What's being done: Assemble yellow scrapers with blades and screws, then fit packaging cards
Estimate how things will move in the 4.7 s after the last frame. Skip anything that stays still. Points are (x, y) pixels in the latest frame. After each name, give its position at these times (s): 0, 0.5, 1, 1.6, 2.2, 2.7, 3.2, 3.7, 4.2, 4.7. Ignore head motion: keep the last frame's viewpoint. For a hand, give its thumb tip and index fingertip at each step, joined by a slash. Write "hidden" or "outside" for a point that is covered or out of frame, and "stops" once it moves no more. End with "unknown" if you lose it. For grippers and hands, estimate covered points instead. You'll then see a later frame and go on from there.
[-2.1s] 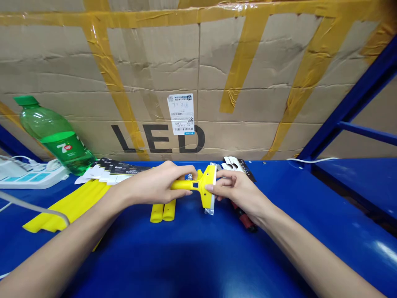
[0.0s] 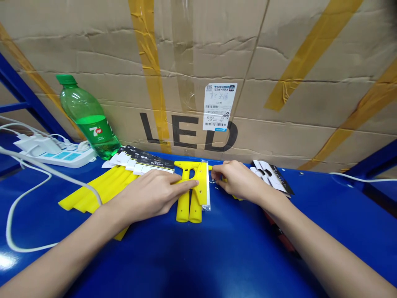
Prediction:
yellow scraper with blade: (185, 185) (188, 188) (189, 188) (186, 185) (186, 186) (187, 188) (184, 184) (185, 181) (195, 185) (198, 185)
left hand: (181, 190)/(196, 184) (183, 193)/(200, 189) (186, 193)/(201, 187) (185, 191)/(197, 185) (184, 192)/(197, 186) (185, 194)/(199, 188) (185, 188)/(199, 183) (184, 187)/(197, 180) (187, 192)/(205, 185) (173, 195)/(213, 199)
right hand: (221, 179)/(217, 182) (223, 177)/(221, 178) (213, 180)/(212, 190) (222, 177)/(223, 180) (224, 178)/(223, 183) (224, 179)/(224, 179) (209, 190)/(211, 200) (216, 190)/(227, 198) (212, 187)/(230, 174) (211, 191)/(231, 173)

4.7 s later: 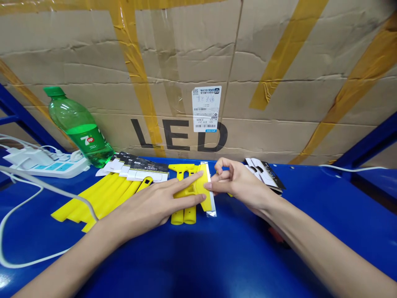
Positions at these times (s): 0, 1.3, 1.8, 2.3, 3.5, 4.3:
left hand: (166, 199)/(204, 199) (176, 193)/(194, 192) (179, 194)/(197, 192) (179, 195)/(196, 193) (175, 193)/(197, 192) (176, 194)/(200, 193)
right hand: (201, 192)/(220, 173) (202, 190)/(210, 187) (203, 187)/(209, 184) (203, 188)/(209, 184) (203, 184)/(210, 181) (201, 185)/(205, 179)

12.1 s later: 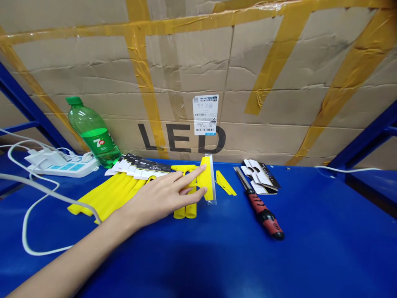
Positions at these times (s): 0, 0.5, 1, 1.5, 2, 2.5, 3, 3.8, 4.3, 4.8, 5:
yellow scraper with blade: (191, 180) (188, 179) (184, 178) (187, 179) (185, 197) (179, 194) (179, 192) (174, 190) (174, 189) (175, 191) (179, 197)
small silver screw: hidden hidden hidden hidden hidden (207, 172) (206, 170) (196, 168) (197, 167) (198, 168) hidden
small silver screw: hidden hidden hidden hidden hidden hidden hidden hidden hidden (216, 175) (206, 172)
left hand: (183, 189)/(201, 190) (176, 190)/(199, 189) (176, 191)/(194, 191) (171, 191)/(198, 191) (203, 180)/(202, 168) (191, 176)/(194, 165) (190, 173)/(191, 163) (186, 171)/(186, 160) (186, 170)/(186, 161) (187, 173)/(187, 162) (193, 177)/(194, 168)

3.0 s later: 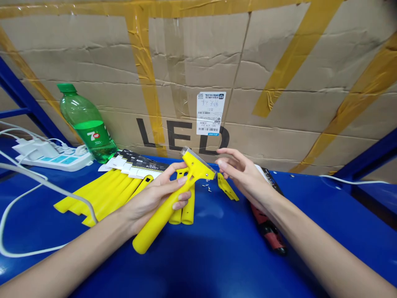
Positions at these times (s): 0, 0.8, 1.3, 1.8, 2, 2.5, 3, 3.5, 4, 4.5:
yellow scraper with blade: (176, 199) (171, 195) (171, 194) (171, 196) (176, 204) (177, 208) (182, 215) (200, 212) (204, 222) (175, 205)
red and black screwdriver: (262, 220) (262, 220) (262, 220) (262, 220) (262, 220) (262, 220) (262, 220) (262, 220) (281, 221) (285, 193)
small silver screw: (207, 175) (196, 172) (197, 171) (198, 172) hidden hidden hidden (232, 189) (233, 194) (204, 177)
small silver screw: hidden hidden hidden (217, 180) (207, 178) (200, 177) (210, 176) (219, 174) (223, 182) (192, 167)
left hand: (189, 178)/(190, 167) (184, 175)/(185, 163) (185, 174)/(185, 163) (186, 177)/(187, 165) (193, 182)/(194, 172) (195, 188)/(196, 178) (202, 196)/(202, 182) (218, 191)/(212, 171) (224, 199)/(216, 180) (192, 182)/(189, 167)
right hand: (215, 167)/(216, 156) (220, 199)/(214, 196) (215, 194)/(213, 191) (222, 187)/(216, 188) (209, 179)/(209, 177) (201, 178)/(201, 179) (207, 185)/(212, 173) (251, 183)/(265, 190) (264, 214)/(270, 214) (283, 197)/(275, 185)

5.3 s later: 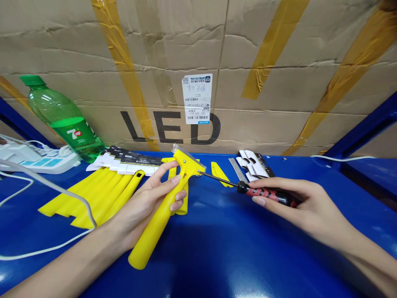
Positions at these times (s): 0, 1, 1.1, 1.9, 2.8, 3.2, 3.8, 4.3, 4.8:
yellow scraper with blade: (167, 204) (174, 209) (176, 210) (178, 212) (177, 210) (176, 211) (177, 213) (177, 212) (174, 210)
red and black screwdriver: (251, 190) (255, 188) (260, 185) (261, 181) (256, 185) (258, 181) stops
small silver screw: (184, 161) (192, 168) (193, 167) (195, 167) (191, 166) (192, 166) (194, 167) (192, 166) (189, 165)
left hand: (182, 177)/(181, 162) (192, 180)/(187, 172) (194, 180)/(188, 171) (196, 181)/(190, 172) (195, 179)/(186, 169) (196, 182)/(188, 171) (198, 183)/(188, 172) (196, 182)/(186, 171) (193, 181)/(185, 171)
right hand: (254, 197)/(248, 189) (264, 188)/(258, 178) (272, 185)/(266, 180) (283, 166)/(271, 176) (272, 173)/(270, 177) (281, 168)/(269, 171) (281, 167)/(274, 175) (280, 168)/(269, 177) (272, 184)/(267, 172)

